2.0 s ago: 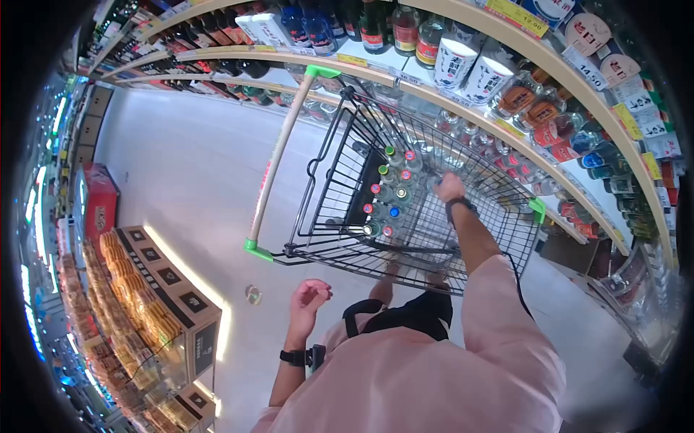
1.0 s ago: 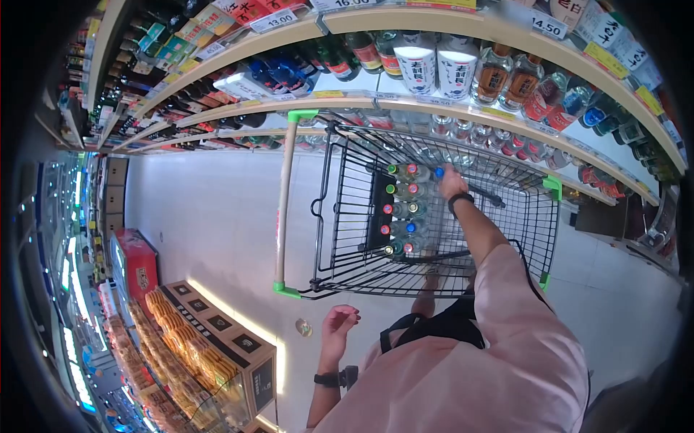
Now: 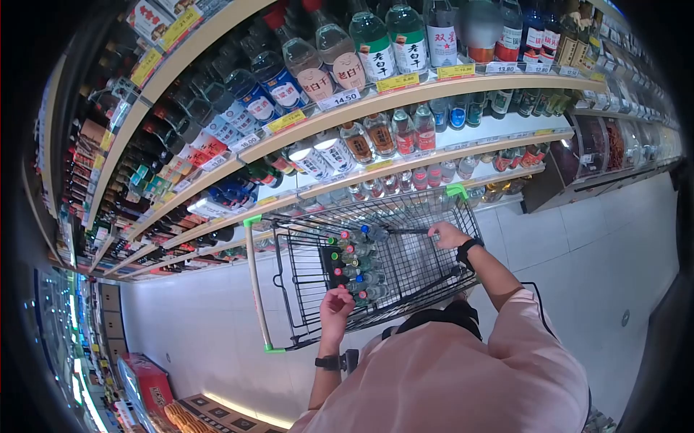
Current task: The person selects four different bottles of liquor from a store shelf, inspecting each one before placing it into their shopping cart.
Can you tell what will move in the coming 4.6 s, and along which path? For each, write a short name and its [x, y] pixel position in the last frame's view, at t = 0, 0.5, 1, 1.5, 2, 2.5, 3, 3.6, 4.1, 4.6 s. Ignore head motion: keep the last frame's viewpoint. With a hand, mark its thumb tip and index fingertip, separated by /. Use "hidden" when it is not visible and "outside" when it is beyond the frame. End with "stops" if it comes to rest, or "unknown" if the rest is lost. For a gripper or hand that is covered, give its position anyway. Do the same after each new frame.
clear liquor bottle with red label and cap: [425, 131] [425, 131] [426, 131] [425, 137] [397, 194] [339, 250] [307, 269] [293, 298] [276, 326] [313, 310]
left hand: [354, 303]/[347, 292] [366, 298]/[358, 290] [362, 307]/[357, 301] [345, 309]/[341, 301] [331, 281]/[331, 273] [337, 295]/[329, 267] [293, 298]/[325, 274] [289, 327]/[326, 292] [338, 316]/[306, 278] [360, 318]/[331, 284]
right hand: [432, 239]/[432, 236] [430, 124]/[436, 110] [418, 118]/[430, 116] [422, 128]/[426, 110] [389, 166]/[395, 152] [316, 205]/[323, 205] [287, 212]/[283, 213] [255, 241]/[266, 232] [298, 322]/[292, 303] [318, 291]/[319, 273]

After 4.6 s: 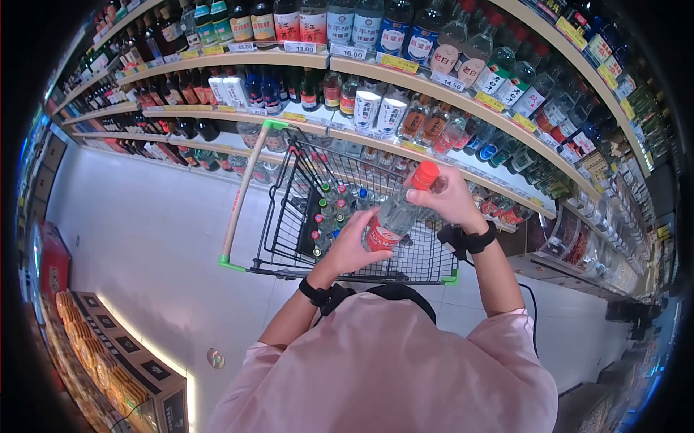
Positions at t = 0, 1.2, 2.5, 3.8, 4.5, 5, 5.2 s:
clear liquor bottle with red label and cap: [395, 214] [380, 226] [354, 214] stops
left hand: [390, 253]/[380, 209] [310, 266]/[308, 254] [314, 273]/[312, 263] [379, 234]/[377, 232] [361, 253]/[358, 250] [358, 257]/[355, 255] [355, 256]/[353, 253]
right hand: [407, 199]/[407, 186] [384, 222]/[391, 216] [358, 215]/[364, 208] [443, 224]/[442, 222] [453, 123]/[460, 130] [458, 126]/[465, 133] [462, 136]/[468, 134]

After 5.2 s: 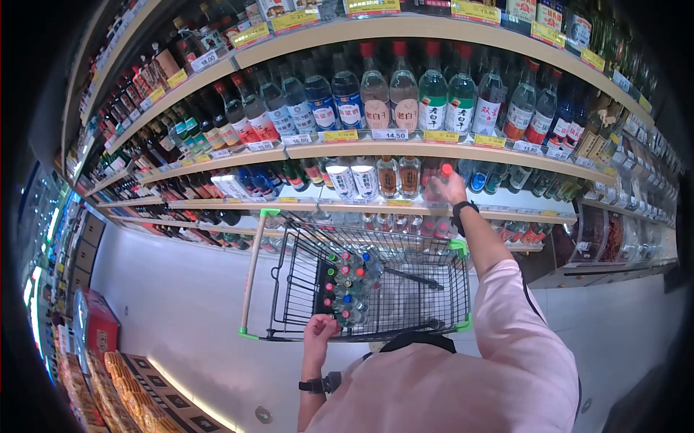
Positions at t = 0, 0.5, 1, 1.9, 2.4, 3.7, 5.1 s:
clear liquor bottle with red label and cap: [437, 186] [431, 200] [371, 248] [345, 252] [317, 252] [369, 295] [367, 295]
left hand: [333, 322]/[331, 320] [331, 316]/[327, 313] [333, 296]/[344, 269] [326, 301]/[330, 280] [293, 291]/[323, 276] [358, 320]/[353, 289] [299, 361]/[297, 352]
right hand: [434, 179]/[442, 174] [435, 170]/[441, 172] [361, 195]/[357, 199] [328, 204]/[320, 214] [289, 203]/[292, 212] [364, 284]/[371, 273] [367, 292]/[371, 282]

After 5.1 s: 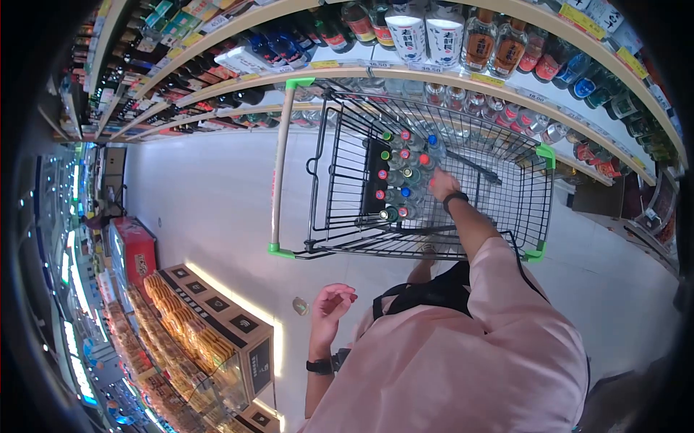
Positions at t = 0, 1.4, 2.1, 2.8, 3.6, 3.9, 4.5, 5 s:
clear liquor bottle with red label and cap: [427, 188] [406, 176] stops
wire shopping cart with green corners: [419, 178] [419, 178] [431, 188] [428, 194] [424, 190] [415, 185] [393, 174] [379, 178]
left hand: [349, 301]/[347, 288] [358, 248]/[356, 243] [372, 259]/[375, 253] [369, 260]/[370, 255] [367, 263]/[367, 259] [360, 260]/[361, 258] [337, 254]/[338, 250] [317, 209]/[320, 209]
right hand: [430, 187]/[436, 174] [510, 240]/[504, 239] [496, 261]/[496, 256] [487, 271]/[489, 267] [485, 272]/[494, 265] [478, 275]/[486, 268] [455, 267]/[464, 261] [475, 216]/[476, 215]

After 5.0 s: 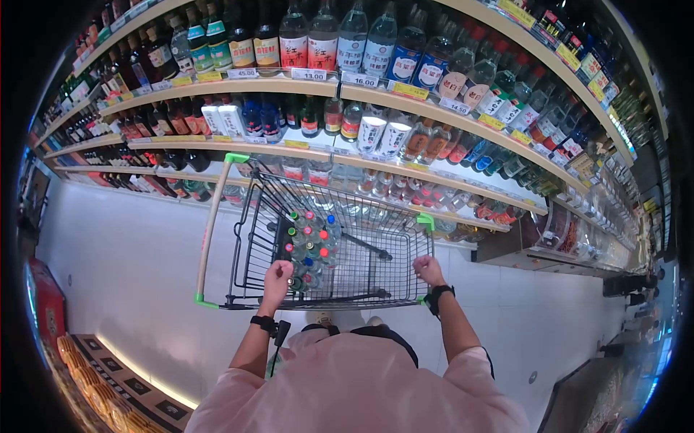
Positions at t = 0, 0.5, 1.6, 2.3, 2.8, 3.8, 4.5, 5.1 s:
clear liquor bottle with gold label and cap: [436, 144] [436, 144] [436, 144] [436, 147] [445, 153] [455, 202] [433, 200] [357, 204]
left hand: [291, 265]/[291, 267] [287, 248]/[292, 258] [321, 258]/[321, 258] [349, 277]/[348, 275] [363, 279]/[362, 275] [451, 240]/[446, 228] [428, 240]/[416, 220] [321, 219]/[372, 216]
right hand: [414, 264]/[414, 264] [417, 225]/[417, 223] [443, 160]/[451, 154] [434, 147]/[442, 146] [443, 160]/[448, 145] [473, 168]/[451, 167] [444, 171]/[429, 161] [411, 183]/[396, 175]

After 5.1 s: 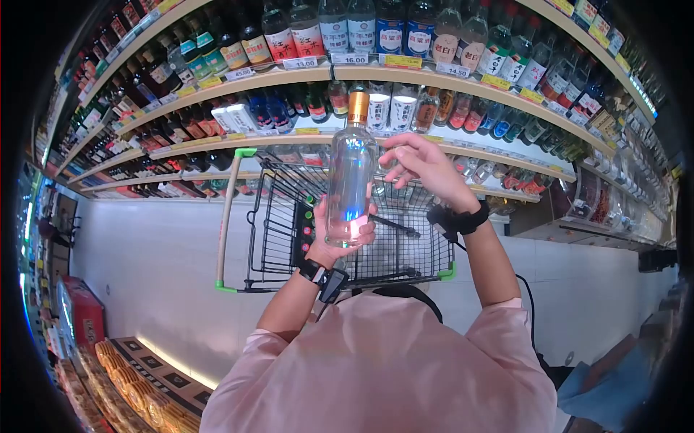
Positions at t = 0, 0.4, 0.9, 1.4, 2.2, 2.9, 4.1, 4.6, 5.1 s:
clear liquor bottle with gold label and cap: [351, 178] [355, 182] [355, 190] [367, 220] [358, 258] [349, 260] [343, 256] [347, 252] [347, 252]
left hand: [317, 196]/[369, 188] [366, 220]/[345, 183] [364, 222]/[337, 190] [317, 228]/[317, 222] [281, 267]/[282, 264] [271, 282]/[273, 280] [302, 280]/[304, 277] [338, 270]/[336, 269] [388, 265]/[386, 264]
right hand: [399, 149]/[385, 144] [360, 155]/[367, 149] [347, 173]/[354, 150] [370, 220]/[368, 208] [362, 259]/[355, 254] [351, 259]/[348, 260] [350, 254]/[340, 243] [403, 234]/[404, 233] [444, 240]/[445, 238]

